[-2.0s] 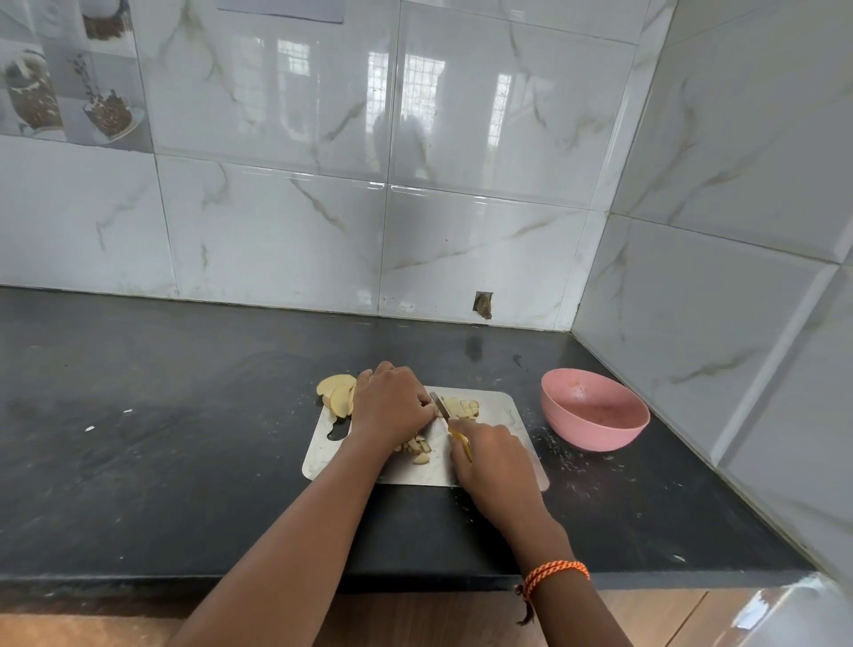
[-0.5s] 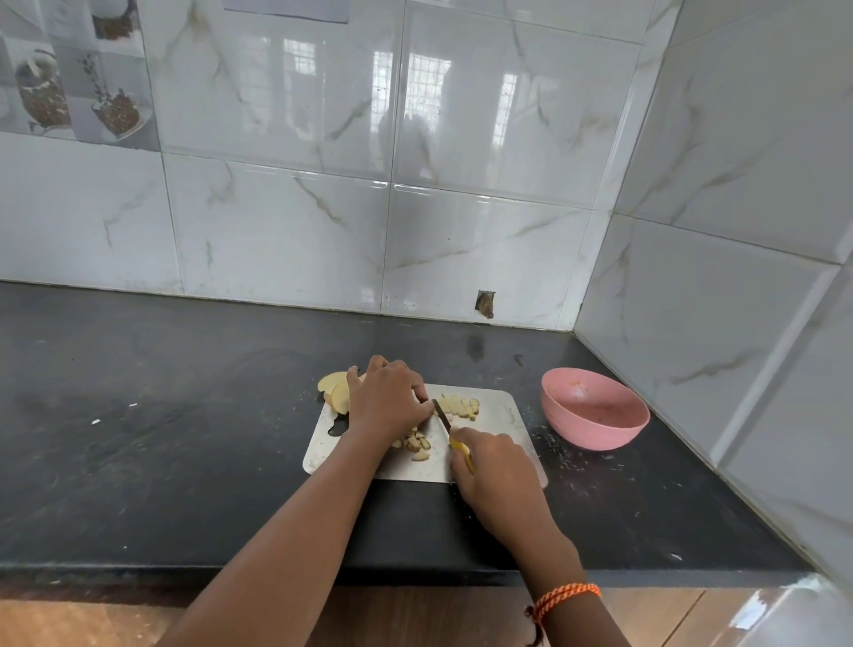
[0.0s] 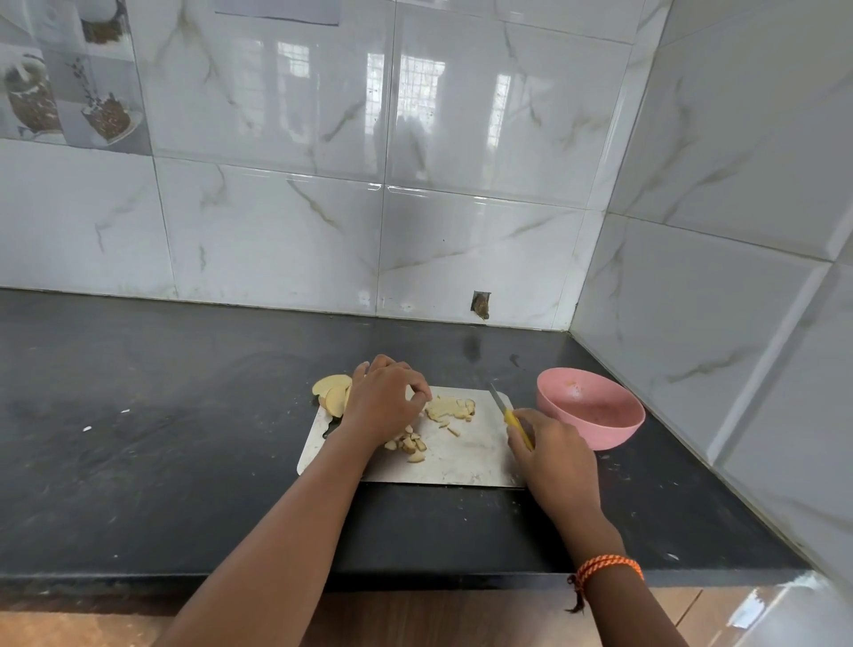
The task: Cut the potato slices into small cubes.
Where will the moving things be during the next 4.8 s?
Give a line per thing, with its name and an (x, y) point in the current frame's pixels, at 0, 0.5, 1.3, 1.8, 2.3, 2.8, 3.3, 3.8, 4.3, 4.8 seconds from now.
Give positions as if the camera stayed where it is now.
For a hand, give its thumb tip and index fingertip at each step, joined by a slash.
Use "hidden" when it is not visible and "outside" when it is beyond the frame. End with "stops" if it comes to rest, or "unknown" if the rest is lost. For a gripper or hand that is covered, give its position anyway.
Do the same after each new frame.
small knife with yellow handle: (510, 416) (467, 428) (449, 439) (469, 408) (473, 409) (474, 406) (492, 398) (485, 407) (469, 415) (466, 429)
batch of diced potato pieces: (449, 408) (439, 419) (407, 432) (407, 432) (407, 432) (407, 432) hidden hidden hidden hidden
small potato slice: hidden hidden hidden hidden (344, 384) (386, 366) (455, 423) (454, 416) stops
left hand: (420, 392)/(428, 400) (406, 396)/(430, 401) (386, 394)/(409, 411) (325, 371)/(343, 367) (346, 376)/(339, 384) (388, 343)/(387, 354) (428, 382)/(434, 389) (460, 412)/(445, 405) (456, 412)/(444, 405) (453, 413)/(438, 404)
right hand: (512, 425)/(511, 412) (478, 437)/(471, 414) (460, 454)/(456, 430) (480, 426)/(486, 426) (485, 424)/(490, 425) (486, 419)/(489, 420) (507, 413)/(508, 415) (497, 425)/(489, 403) (479, 424)/(471, 405) (470, 439)/(466, 434)

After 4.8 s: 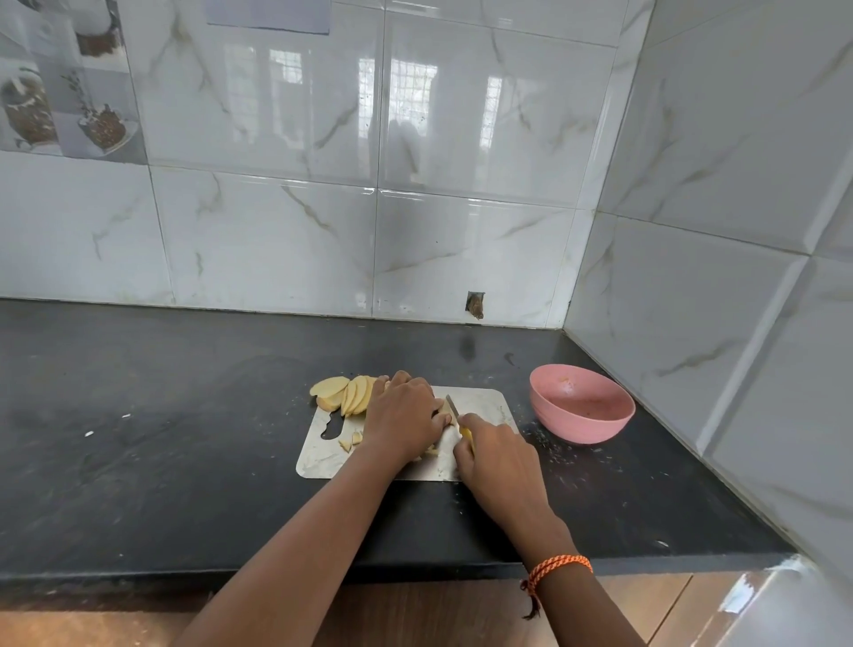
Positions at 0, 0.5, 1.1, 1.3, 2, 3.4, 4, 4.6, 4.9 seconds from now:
small knife with yellow handle: (461, 426) (481, 453) (460, 412) (455, 419) (474, 420) (492, 419) (496, 414) (482, 419) (472, 427)
left hand: (449, 410)/(434, 403) (439, 406)/(425, 409) (439, 404)/(428, 407) (436, 405)/(424, 414) (434, 404)/(424, 409) (425, 402)/(424, 413) (425, 401)/(468, 397) (450, 402)/(443, 406) (451, 403)/(438, 412)
right hand: (465, 435)/(461, 430) (483, 459)/(477, 439) (467, 419)/(459, 399) (458, 427)/(451, 415) (483, 434)/(473, 409) (497, 429)/(492, 408) (504, 425)/(497, 419) (489, 429)/(481, 413) (479, 434)/(470, 412)

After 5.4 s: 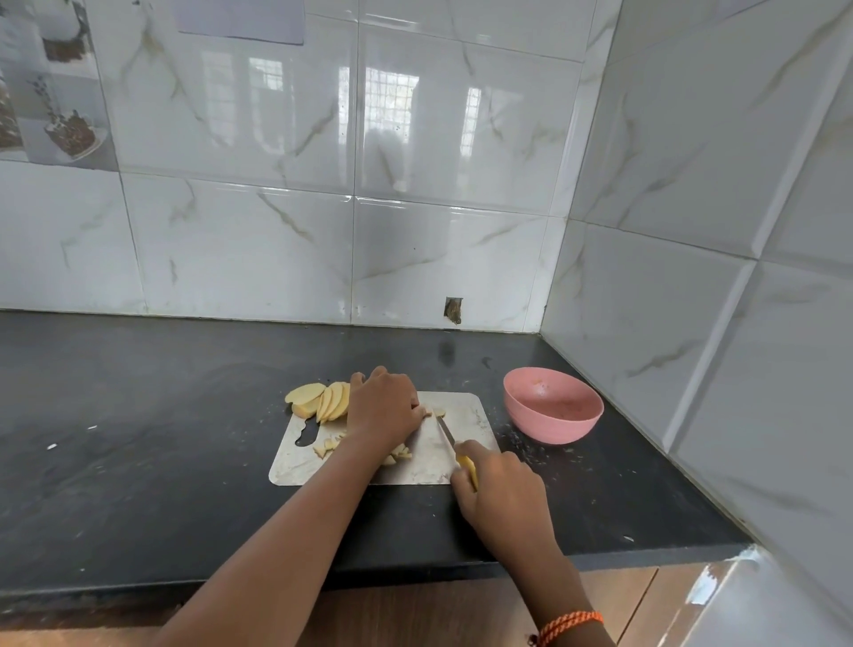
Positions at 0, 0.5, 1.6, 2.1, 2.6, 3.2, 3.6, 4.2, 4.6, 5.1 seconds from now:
small knife with yellow handle: (458, 454) (435, 424) (428, 424) (421, 428) (465, 425) (446, 434) (450, 432) (441, 425) (448, 421) (472, 410)
small potato slice: (432, 412) (423, 414) (418, 411) (427, 413) (428, 416) (400, 433) (400, 433) hidden hidden hidden
round potato slice: (305, 394) (305, 394) (305, 394) (305, 394) (305, 394) (305, 394) (305, 394) (296, 385) (313, 371) (423, 418)
left hand: (422, 403)/(410, 409) (413, 404)/(406, 412) (393, 400)/(398, 407) (403, 401)/(400, 408) (411, 407)/(417, 413) (363, 404)/(391, 417) (357, 401)/(386, 410) (295, 376)/(300, 374) (310, 366)/(304, 367) (416, 374)/(407, 399)
right hand: (462, 459)/(456, 444) (442, 434)/(435, 420) (435, 433)/(428, 420) (427, 436)/(424, 426) (470, 432)/(470, 421) (458, 445)/(455, 440) (456, 439)/(457, 436) (454, 429)/(450, 426) (461, 426)/(456, 421) (486, 416)/(483, 420)

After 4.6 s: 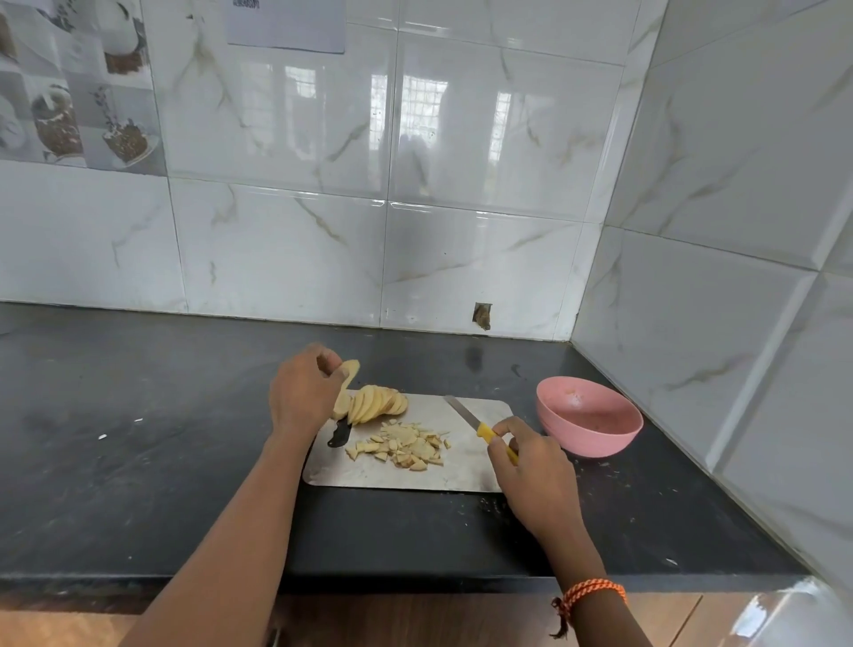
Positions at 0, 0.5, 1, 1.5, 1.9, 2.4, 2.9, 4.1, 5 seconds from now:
small knife with yellow handle: (481, 428) (506, 418) (495, 420) (483, 430) (485, 445) (491, 432) (476, 430) (472, 425) (480, 431)
round potato slice: (346, 374) (454, 425) (461, 418) stops
left hand: (343, 368)/(338, 369) (447, 379)/(438, 404) (454, 407)/(450, 405) (457, 416)/(450, 411) (458, 416)/(452, 410) (457, 415)/(449, 418) (459, 418)/(450, 420) (451, 415)/(440, 430) (450, 414)/(434, 429)
right hand: (494, 434)/(489, 429) (520, 425)/(517, 429) (506, 428)/(506, 423) (485, 433)/(483, 423) (488, 451)/(484, 442) (496, 441)/(492, 427) (477, 438)/(477, 431) (478, 437)/(474, 425) (487, 444)/(482, 422)

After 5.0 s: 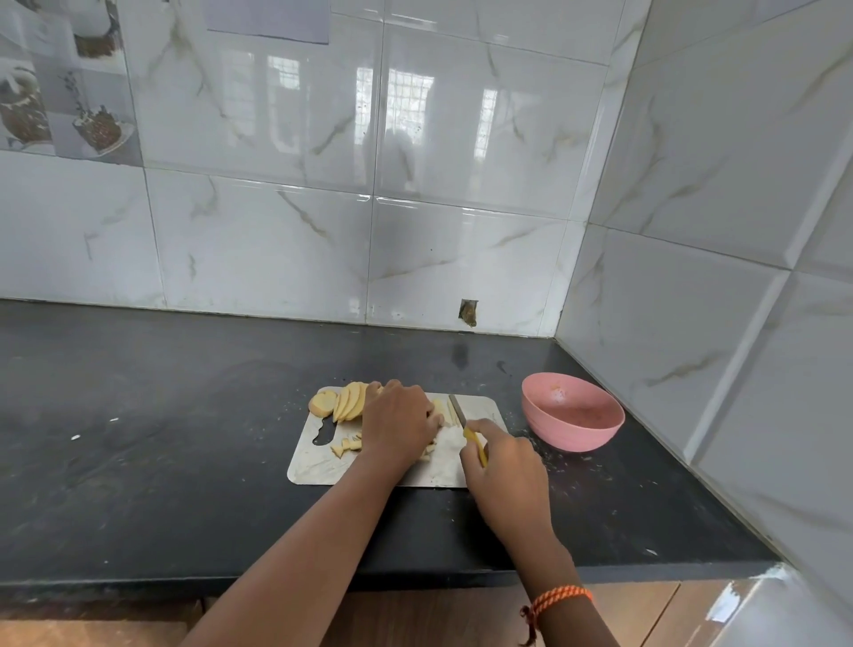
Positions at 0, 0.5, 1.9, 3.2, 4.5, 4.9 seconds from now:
small knife with yellow handle: (467, 427) (453, 424) (454, 438) (452, 445) (497, 415) (487, 419)
left hand: (436, 410)/(420, 425) (435, 412)/(419, 421) (431, 408)/(425, 419) (422, 407)/(422, 417) (438, 404)/(478, 404) (452, 412)/(443, 405)
right hand: (473, 440)/(468, 418) (456, 435)/(454, 430) (458, 448)/(454, 438) (456, 454)/(450, 442) (502, 424)/(495, 423) (494, 425)/(488, 413)

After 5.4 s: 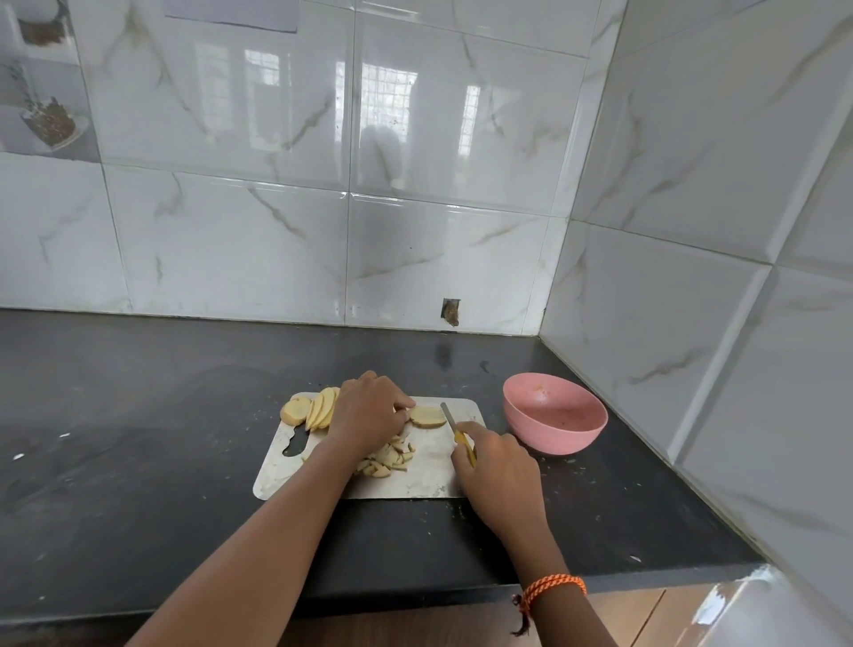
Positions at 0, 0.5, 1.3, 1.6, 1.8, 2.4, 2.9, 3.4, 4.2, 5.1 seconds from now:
small knife with yellow handle: (457, 432) (448, 430) (461, 467) (445, 426) (442, 425) (441, 441) (455, 436) (433, 431) (441, 462) (424, 430)
left hand: (404, 405)/(412, 398) (431, 415)/(421, 397) (425, 415)/(410, 413) (426, 412)/(412, 404) (428, 414)/(415, 401) (427, 416)/(418, 406) (424, 411)/(410, 404) (420, 413)/(410, 412) (410, 411)/(391, 428) (408, 413)/(401, 418)
right hand: (461, 435)/(458, 415) (453, 437)/(448, 415) (465, 475)/(460, 458) (452, 437)/(445, 416) (447, 435)/(441, 413) (443, 449)/(440, 434) (460, 451)/(454, 422) (436, 438)/(430, 419) (443, 469)/(438, 446) (427, 437)/(423, 419)

